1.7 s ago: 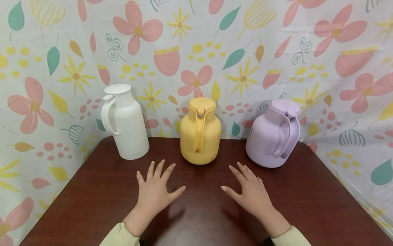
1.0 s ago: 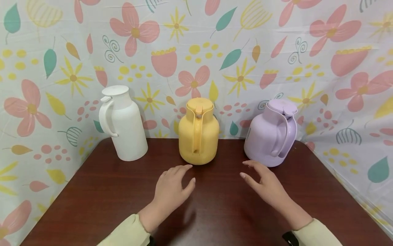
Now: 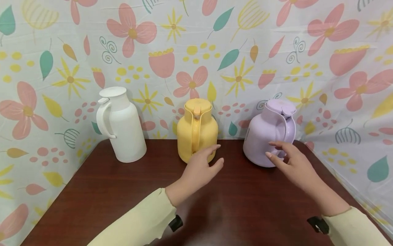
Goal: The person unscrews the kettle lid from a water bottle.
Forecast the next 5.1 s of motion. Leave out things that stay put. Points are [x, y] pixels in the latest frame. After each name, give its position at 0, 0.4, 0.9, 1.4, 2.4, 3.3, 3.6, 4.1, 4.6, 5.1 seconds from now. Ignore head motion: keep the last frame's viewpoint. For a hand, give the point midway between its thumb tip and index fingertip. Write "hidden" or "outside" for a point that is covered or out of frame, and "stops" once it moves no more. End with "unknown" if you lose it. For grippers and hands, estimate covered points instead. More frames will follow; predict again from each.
purple thermos kettle: [268, 137] [268, 137] [268, 137] [268, 137] [272, 137] [271, 140] [271, 140] [269, 143] [268, 146] [264, 152]
purple kettle lid: [281, 107] [281, 107] [281, 107] [281, 107] [281, 107] [280, 109] [281, 110] [279, 112] [278, 115] [274, 120]
left hand: [228, 153] [238, 136] [250, 122] [255, 124] [268, 131] [264, 133] [263, 133] [259, 135] [257, 136] [251, 142]
right hand: [274, 150] [294, 132] [314, 115] [308, 115] unknown

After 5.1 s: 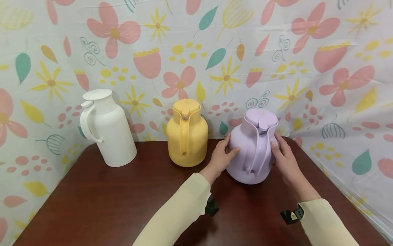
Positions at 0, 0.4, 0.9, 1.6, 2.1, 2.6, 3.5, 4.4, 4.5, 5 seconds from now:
purple thermos kettle: [252, 150] [248, 156] [242, 162] [227, 171] [212, 180] [195, 186] [181, 188] [178, 189] stops
purple kettle lid: [261, 118] [256, 123] [250, 128] [235, 137] [218, 145] [198, 150] [184, 150] stops
left hand: [241, 140] [236, 147] [229, 153] [213, 165] [196, 172] [177, 180] [162, 177] [188, 179] [191, 180] [197, 184]
right hand: [281, 138] [276, 145] [271, 151] [256, 160] [241, 169] [222, 173] [209, 173] [197, 152] [195, 152] [190, 152]

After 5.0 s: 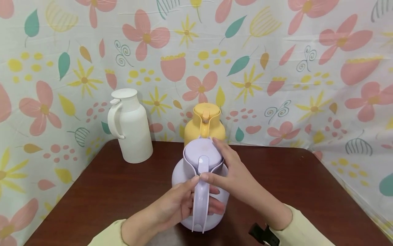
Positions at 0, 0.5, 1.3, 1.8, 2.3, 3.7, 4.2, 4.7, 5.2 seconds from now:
left hand: [218, 186] [220, 199] [216, 204] [215, 203] [215, 201] [217, 198] stops

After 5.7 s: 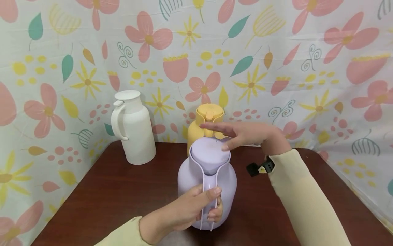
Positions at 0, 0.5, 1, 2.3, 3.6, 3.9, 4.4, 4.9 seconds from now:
right hand: [215, 138] [225, 141] [218, 149] [218, 151] [213, 139] [219, 132] [216, 148] [215, 150]

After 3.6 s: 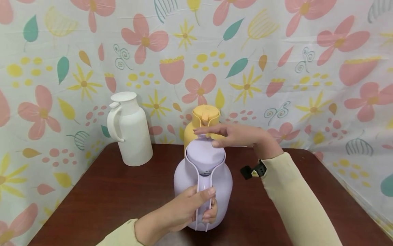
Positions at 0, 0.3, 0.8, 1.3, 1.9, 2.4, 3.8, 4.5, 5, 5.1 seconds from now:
right hand: [208, 139] [214, 132] [211, 149] stops

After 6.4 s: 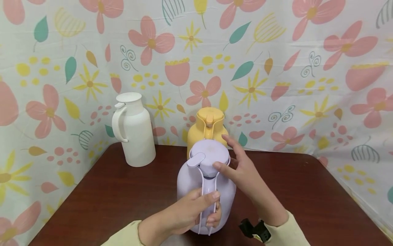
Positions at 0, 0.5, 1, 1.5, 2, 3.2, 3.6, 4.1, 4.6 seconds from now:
right hand: [224, 149] [217, 150] [215, 152] [215, 153] [216, 147] [220, 153] stops

